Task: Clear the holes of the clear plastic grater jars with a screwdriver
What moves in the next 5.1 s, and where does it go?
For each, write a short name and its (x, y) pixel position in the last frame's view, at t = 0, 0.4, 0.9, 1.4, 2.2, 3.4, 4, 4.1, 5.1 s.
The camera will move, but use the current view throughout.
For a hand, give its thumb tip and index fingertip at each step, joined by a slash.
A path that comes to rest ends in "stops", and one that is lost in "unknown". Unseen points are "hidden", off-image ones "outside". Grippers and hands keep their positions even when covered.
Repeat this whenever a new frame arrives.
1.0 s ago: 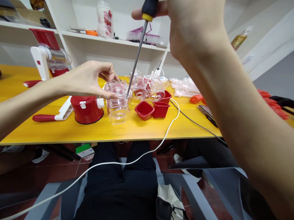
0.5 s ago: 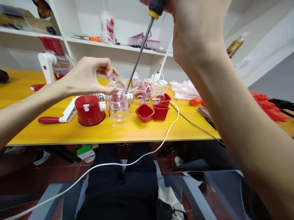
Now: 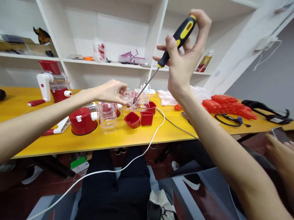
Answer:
black and yellow screwdriver: (162, 64) (164, 74) (144, 94) (159, 96) (184, 108) (175, 109) (169, 110) stops
clear plastic grater jar: (107, 116) (107, 116) (107, 116) (107, 116) (107, 116) (107, 116) (108, 115) (107, 113) (112, 105)
small clear plastic cover: (126, 98) (129, 101) (128, 99) (112, 93) (101, 104) hidden hidden hidden hidden
left hand: (128, 104)/(122, 97) (128, 109)/(125, 102) (126, 107)/(123, 99) (114, 98)/(104, 90) (104, 110)/(95, 104) (105, 99)/(95, 100) (109, 114)/(109, 97) (109, 112)/(109, 98) (117, 102)/(117, 100)
right hand: (167, 37)/(192, 17) (169, 54)/(187, 43) (143, 85)/(151, 73) (166, 84)/(182, 74) (200, 98)/(224, 97) (187, 99)/(205, 95) (182, 100)/(197, 95) (181, 100)/(198, 95) (181, 100)/(195, 96)

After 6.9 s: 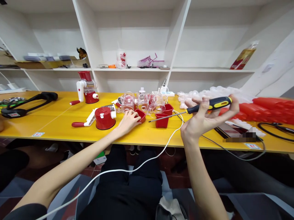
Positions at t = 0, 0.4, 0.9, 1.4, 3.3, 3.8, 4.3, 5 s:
black and yellow screwdriver: (190, 111) (189, 110) (174, 110) (171, 111) (187, 107) (200, 102) (193, 104) (182, 104)
red round grater base: (105, 118) (106, 118) (111, 114) (114, 111) stops
assembled red rotary grater: (89, 87) (89, 87) (89, 87) (89, 87) hidden (112, 104) (120, 109) (121, 109)
white crank with red grip: (88, 123) (88, 123) (88, 123) (82, 122) (96, 111) stops
left hand: (141, 122)/(140, 120) (111, 122)/(104, 110) (113, 121)/(103, 106) (105, 119)/(90, 108) unknown
right hand: (207, 100)/(229, 98) (205, 100)/(225, 97) (187, 100)/(202, 100) (184, 100)/(199, 101) (198, 98)/(210, 105) (216, 97)/(229, 105) (212, 96)/(220, 103) (197, 97)/(205, 100)

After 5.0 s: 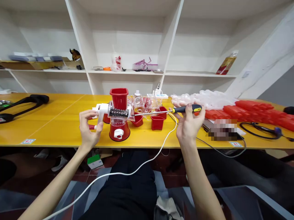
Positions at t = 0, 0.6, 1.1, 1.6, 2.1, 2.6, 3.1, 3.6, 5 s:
black and yellow screwdriver: (176, 110) (174, 112) (169, 114) (169, 121) (170, 126) (164, 130) (158, 130) (158, 108) (144, 104)
red round grater base: (110, 115) (110, 115) (110, 115) (110, 115) (110, 115) (110, 115) (110, 115) (110, 115) (117, 115)
white crank with red grip: (96, 117) (96, 117) (96, 117) (96, 117) (96, 117) (96, 117) (96, 117) (93, 111) (97, 111)
left hand: (103, 122)/(97, 115) (108, 115)/(105, 107) unknown
right hand: (189, 105)/(196, 107) (185, 105)/(193, 110) (180, 106)/(188, 109) (183, 109)/(192, 106) (168, 113)/(170, 116) (163, 118)/(170, 121) (158, 116)/(163, 119) (148, 104)/(154, 109) (141, 104)/(139, 105)

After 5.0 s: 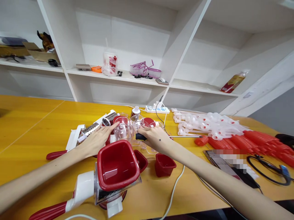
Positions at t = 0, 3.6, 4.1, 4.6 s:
black and yellow screwdriver: (149, 136) (149, 196) (149, 196) hidden
right hand: (144, 136)/(141, 136) (137, 196)/(146, 190) stops

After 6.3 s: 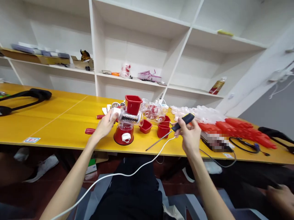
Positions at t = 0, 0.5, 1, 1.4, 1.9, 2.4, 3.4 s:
black and yellow screwdriver: (176, 127) (151, 143) (141, 139) (138, 135) (142, 134) stops
left hand: (117, 113)/(117, 117) (119, 114)/(116, 121) (120, 114)/(115, 121) (119, 113)/(115, 120) (116, 110)/(114, 119) (115, 111)/(114, 119) (111, 122)/(112, 125)
right hand: (178, 119)/(181, 122) (151, 147)/(151, 142) (138, 144)/(137, 139) (136, 142)/(135, 134) (130, 104)/(137, 89) (124, 102)/(124, 95) (123, 104)/(122, 100)

